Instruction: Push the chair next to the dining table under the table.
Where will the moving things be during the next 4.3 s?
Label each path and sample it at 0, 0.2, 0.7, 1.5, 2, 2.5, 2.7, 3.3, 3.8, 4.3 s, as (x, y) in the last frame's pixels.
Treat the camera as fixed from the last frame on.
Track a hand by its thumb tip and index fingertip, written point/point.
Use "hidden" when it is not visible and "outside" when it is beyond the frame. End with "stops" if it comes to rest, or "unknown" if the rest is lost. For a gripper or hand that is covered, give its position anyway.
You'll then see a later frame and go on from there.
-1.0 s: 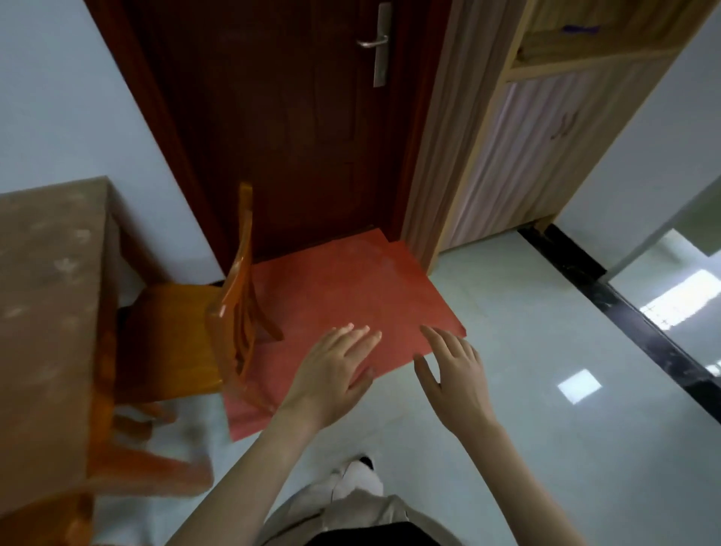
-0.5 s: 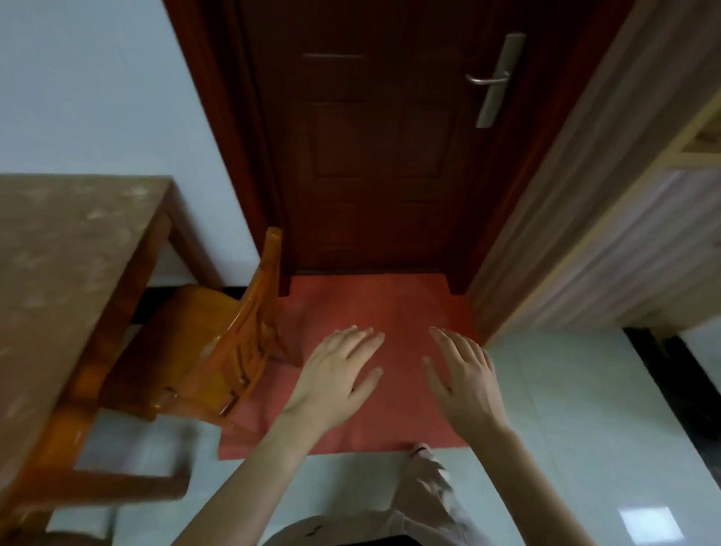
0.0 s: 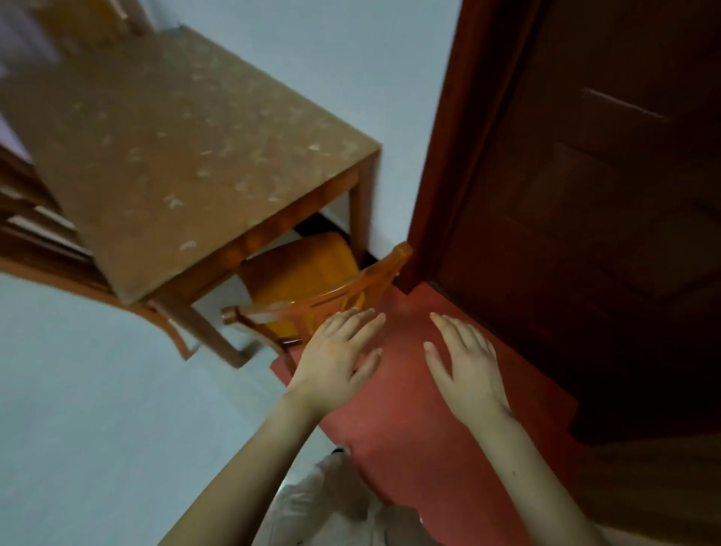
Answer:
wooden dining chair: (313, 295) (313, 295) (321, 300) (321, 302) (335, 293) (333, 285) (333, 286) (335, 276) (337, 266) (336, 256)
left hand: (378, 347)/(381, 315) (346, 323)/(343, 295) (310, 288)/(296, 273) (312, 290)/(298, 298) (344, 272)/(328, 288) (338, 259)/(322, 273) (337, 260)/(320, 274) (347, 243)/(331, 256) (364, 221)/(347, 235) (364, 201)/(349, 217)
right hand: (429, 344)/(433, 319) (397, 311)/(398, 289) (336, 278)/(335, 262) (345, 281)/(347, 279) (372, 260)/(376, 259) (367, 251)/(372, 253) (366, 252)/(371, 252) (373, 232)/(378, 232) (385, 209)/(388, 209) (382, 193)/(385, 193)

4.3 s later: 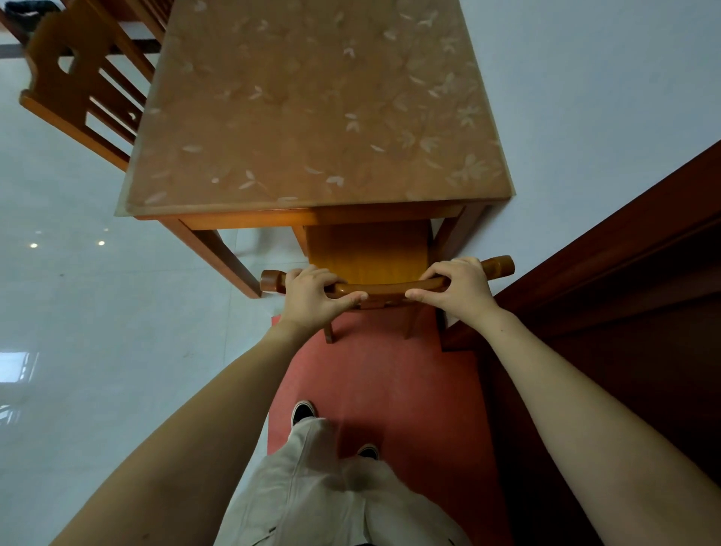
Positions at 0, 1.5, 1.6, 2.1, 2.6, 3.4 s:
wooden dining chair: (377, 276) (387, 218) (386, 216) (384, 213) (377, 209) (383, 211)
left hand: (365, 289)/(347, 287) (375, 216)/(358, 220) (375, 214)/(358, 218) (372, 211)/(357, 215) (363, 214)/(359, 208) (364, 214)/(361, 205)
right hand: (407, 289)/(422, 285) (412, 215)/(426, 219) (413, 213)/(426, 217) (410, 212)/(422, 214) (408, 215)/(413, 208) (409, 213)/(413, 202)

